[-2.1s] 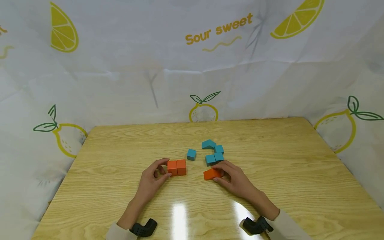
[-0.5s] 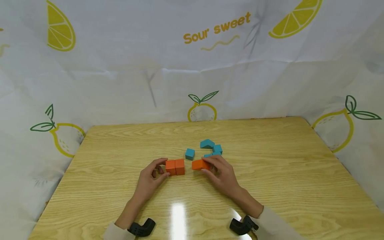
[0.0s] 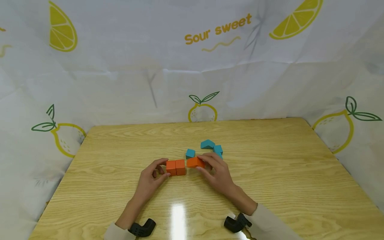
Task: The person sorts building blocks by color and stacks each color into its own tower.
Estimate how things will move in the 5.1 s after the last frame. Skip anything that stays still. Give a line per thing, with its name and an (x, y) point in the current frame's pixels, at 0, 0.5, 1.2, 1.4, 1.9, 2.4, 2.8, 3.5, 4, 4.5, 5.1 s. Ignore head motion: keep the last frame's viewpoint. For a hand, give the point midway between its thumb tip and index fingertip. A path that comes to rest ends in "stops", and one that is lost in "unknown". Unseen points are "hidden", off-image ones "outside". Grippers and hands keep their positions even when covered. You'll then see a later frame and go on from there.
orange triangular roof block: (196, 162) (185, 162) (176, 162) stops
left hand: (173, 168) (172, 168) (173, 168) (173, 168) (173, 168) (173, 168) (173, 168) (173, 168) (168, 169) (166, 178) (204, 191)
right hand: (202, 163) (191, 162) (181, 162) (180, 162) (180, 163) (179, 163) (179, 163) (180, 163) (190, 164) (205, 167) (219, 169)

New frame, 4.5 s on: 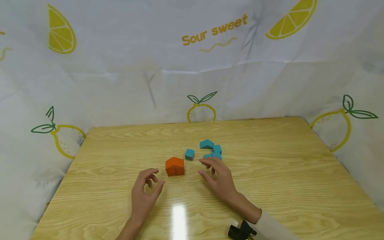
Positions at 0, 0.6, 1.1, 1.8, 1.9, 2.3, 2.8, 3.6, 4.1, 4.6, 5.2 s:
blue cube block: (208, 157) (208, 157) (208, 157) (208, 159) (208, 159) (208, 161) (206, 167) stops
left hand: (165, 178) (202, 190) (214, 175) (210, 161) (210, 161) (209, 162) (209, 170) stops
right hand: (204, 167) (218, 168) (219, 163) (216, 161) (215, 161) (213, 163) (213, 168) (212, 170) (213, 169) (216, 165) (223, 153)

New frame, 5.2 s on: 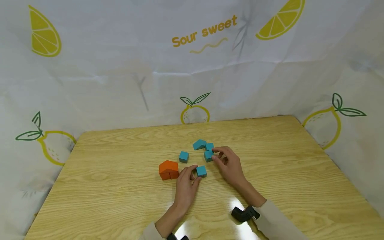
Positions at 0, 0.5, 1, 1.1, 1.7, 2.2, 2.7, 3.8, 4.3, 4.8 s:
blue cube block: (209, 155) (209, 156) (209, 157) (209, 157) (208, 158) (209, 160) (209, 166) (209, 169) stops
right hand: (217, 155) (214, 155) (214, 157) (214, 157) (215, 157) (216, 161) (216, 166) (214, 169) stops

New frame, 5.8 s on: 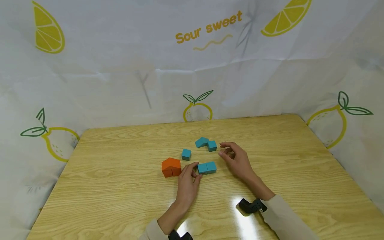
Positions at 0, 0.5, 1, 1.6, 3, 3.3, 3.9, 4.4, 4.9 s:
blue cube block: (212, 145) (212, 145) (211, 147) (212, 147) (212, 150) (210, 152) (206, 159) (203, 163) (203, 165)
right hand: (225, 150) (221, 146) (219, 147) (219, 148) (220, 150) (219, 152) (215, 159) (212, 163) (211, 165)

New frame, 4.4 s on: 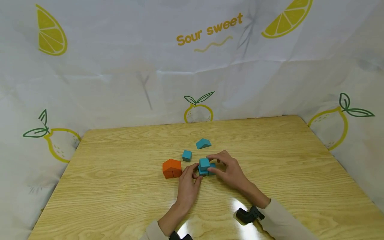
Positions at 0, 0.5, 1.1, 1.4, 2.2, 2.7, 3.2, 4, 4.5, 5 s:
right hand: (213, 164) (212, 166) (212, 166) (212, 166) (212, 166) (212, 167) (214, 162) (204, 152) (194, 153) (191, 154)

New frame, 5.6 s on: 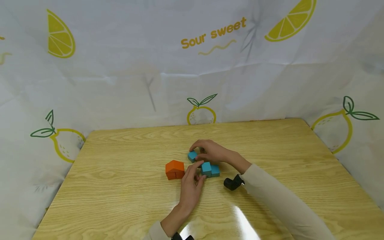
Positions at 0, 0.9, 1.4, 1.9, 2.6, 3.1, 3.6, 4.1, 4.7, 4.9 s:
blue cube block: (193, 156) (198, 156) (200, 155) (207, 154) (214, 158) (216, 164) stops
right hand: (197, 155) (203, 156) (205, 156) (212, 153) (219, 158) (221, 165) (221, 167) (230, 156) (225, 149) (220, 146)

